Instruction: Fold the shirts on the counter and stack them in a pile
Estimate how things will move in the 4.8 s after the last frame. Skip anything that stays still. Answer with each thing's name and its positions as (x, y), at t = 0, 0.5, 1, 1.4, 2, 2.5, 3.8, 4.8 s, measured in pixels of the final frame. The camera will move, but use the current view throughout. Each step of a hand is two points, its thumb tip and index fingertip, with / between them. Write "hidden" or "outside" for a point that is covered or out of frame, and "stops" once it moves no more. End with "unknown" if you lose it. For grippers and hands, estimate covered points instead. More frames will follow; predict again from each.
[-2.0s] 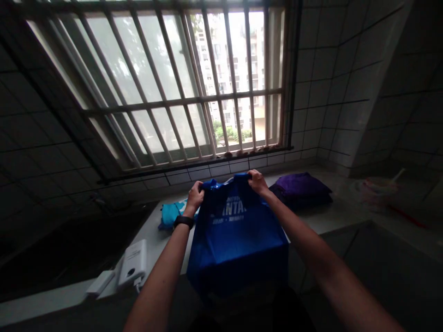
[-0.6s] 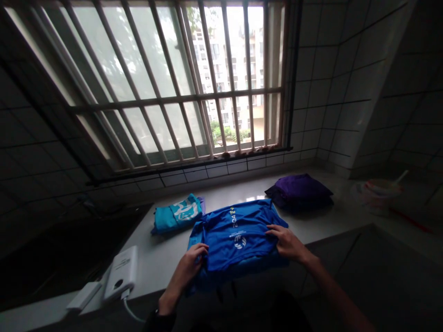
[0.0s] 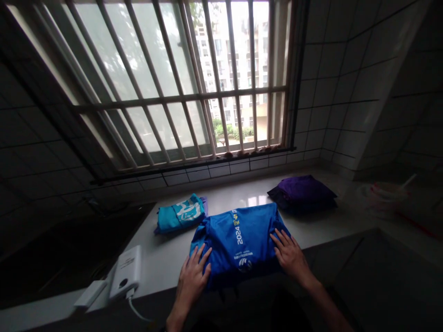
left hand: (207, 264)/(212, 250) (193, 269)/(202, 247) (191, 269)/(202, 248) (193, 268)/(203, 249) (192, 268)/(204, 252) (195, 266)/(203, 259) (194, 268)/(205, 260) (198, 252)/(201, 250)
right hand: (276, 248)/(269, 235) (276, 247)/(269, 236) (275, 247)/(268, 236) (275, 245)/(269, 235) (276, 245)/(269, 235) (275, 247)/(268, 235) (275, 250)/(270, 238) (275, 224)/(271, 224)

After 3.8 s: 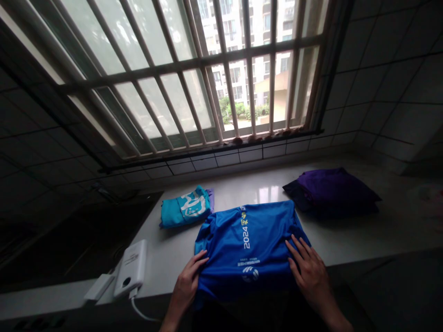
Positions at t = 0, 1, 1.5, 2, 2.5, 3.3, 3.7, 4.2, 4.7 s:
bright blue printed T-shirt: (247, 247) (247, 245) (247, 230) (249, 234) (244, 254) (250, 233) (250, 232) (246, 247) (242, 255)
left hand: (199, 268)/(210, 259) (202, 251)/(206, 249) (224, 255)/(222, 243) (229, 287)/(230, 254) (201, 299)/(218, 282) (229, 246)/(229, 232) (229, 253)/(229, 238) (232, 291)/(234, 260) (208, 276)/(222, 263)
right hand: (290, 258)/(284, 242) (290, 226)/(285, 225) (266, 244)/(260, 230) (280, 258)/(266, 247) (293, 291)/(273, 283) (266, 233)/(264, 226) (263, 244)/(260, 232) (277, 265)/(258, 247) (274, 276)/(263, 274)

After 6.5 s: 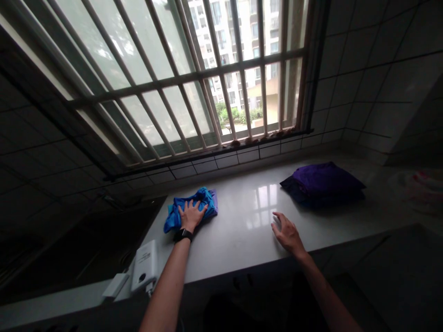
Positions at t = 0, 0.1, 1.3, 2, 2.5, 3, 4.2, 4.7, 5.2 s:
purple T-shirt with red stripes: (325, 179) (325, 179) (325, 179) (325, 177) (247, 200) (245, 225) (259, 235) (262, 249) (263, 250)
left hand: (202, 206)/(199, 202) (206, 207)/(201, 202) (242, 245)/(241, 241) (244, 246)/(245, 242) (244, 243)/(241, 229) (230, 242)/(235, 238) (236, 245)/(237, 235) (228, 247)/(232, 240) (228, 243)/(231, 242)
right hand: (273, 224)/(272, 215) (273, 224)/(272, 215) (274, 225)/(271, 219) (304, 181)/(304, 177) (269, 156)/(276, 166) (272, 179)/(276, 185) (267, 236)/(261, 232) (281, 262)/(284, 263) (304, 214)/(298, 202)

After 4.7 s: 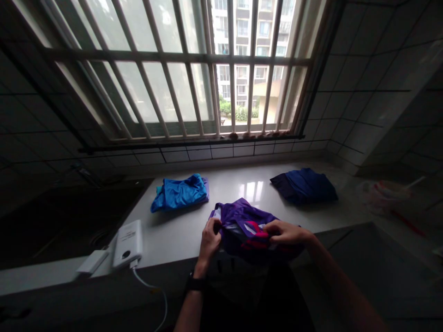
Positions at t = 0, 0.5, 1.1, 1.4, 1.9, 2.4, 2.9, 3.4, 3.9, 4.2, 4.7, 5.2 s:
purple T-shirt with red stripes: (251, 232) (251, 234) (248, 238) (258, 236) (267, 242) (254, 255) (242, 225) (239, 234) stops
left hand: (217, 231)/(221, 225) (217, 227)/(220, 227) (227, 233)/(226, 223) (235, 240)/(237, 228) (258, 251)/(254, 227) (212, 212)/(210, 225) (215, 184)/(210, 178) (220, 221)/(213, 207) (221, 221)/(215, 209) (222, 221)/(215, 210) (221, 221)/(219, 210) (221, 225)/(218, 212)
right hand: (267, 244)/(269, 245) (289, 206)/(285, 196) (268, 211)/(261, 213) (286, 199)/(279, 201) (287, 194)/(278, 197) (296, 192)/(291, 195) (274, 180)/(270, 172) (264, 212)/(262, 204) (287, 208)/(288, 210) (297, 202)/(300, 197) (269, 211)/(264, 205) (254, 216)/(256, 205)

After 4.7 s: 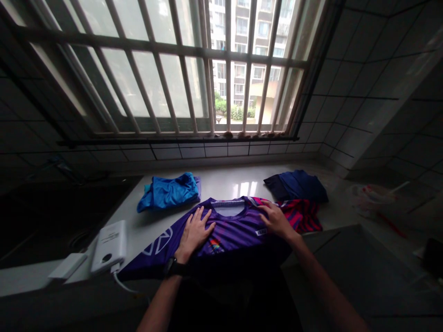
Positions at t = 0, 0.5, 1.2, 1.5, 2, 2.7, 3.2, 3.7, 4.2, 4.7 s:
purple T-shirt with red stripes: (230, 238) (228, 238) (231, 237) (232, 238) (230, 236) (227, 239) (224, 238) (227, 238) (237, 233) (235, 236)
left hand: (212, 223)/(210, 211) (212, 227)/(210, 213) (217, 218)/(212, 207) (218, 217)/(213, 207) (218, 216)/(214, 206) (218, 218)/(213, 207) (175, 226)/(173, 223) (179, 211)/(180, 217) (225, 237)/(228, 225) (204, 219)/(202, 219)
right hand: (261, 213)/(257, 207) (246, 218)/(248, 207) (252, 208)/(250, 202) (298, 209)/(301, 209) (293, 207)/(295, 212) (246, 223)/(245, 211) (248, 218)/(247, 206) (247, 218)/(247, 206) (249, 218)/(246, 207) (256, 211)/(251, 203)

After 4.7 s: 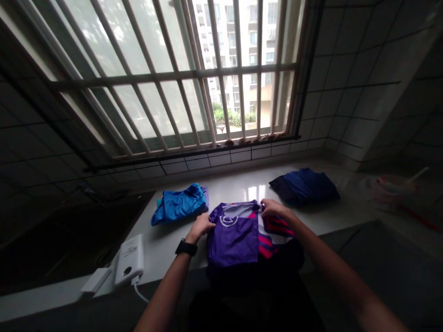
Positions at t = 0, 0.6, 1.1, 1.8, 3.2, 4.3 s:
purple T-shirt with red stripes: (246, 242) (241, 228) (243, 235) (239, 227) (237, 235) (232, 230)
left hand: (213, 227)/(212, 227) (198, 199)/(196, 195) (201, 243)/(209, 241) (223, 247)/(221, 238) (197, 279)/(216, 265) (236, 252)/(226, 240)
right hand: (264, 215)/(259, 207) (267, 188)/(262, 186) (299, 229)/(289, 226) (268, 204)/(262, 196) (275, 267)/(260, 261) (255, 222)/(245, 218)

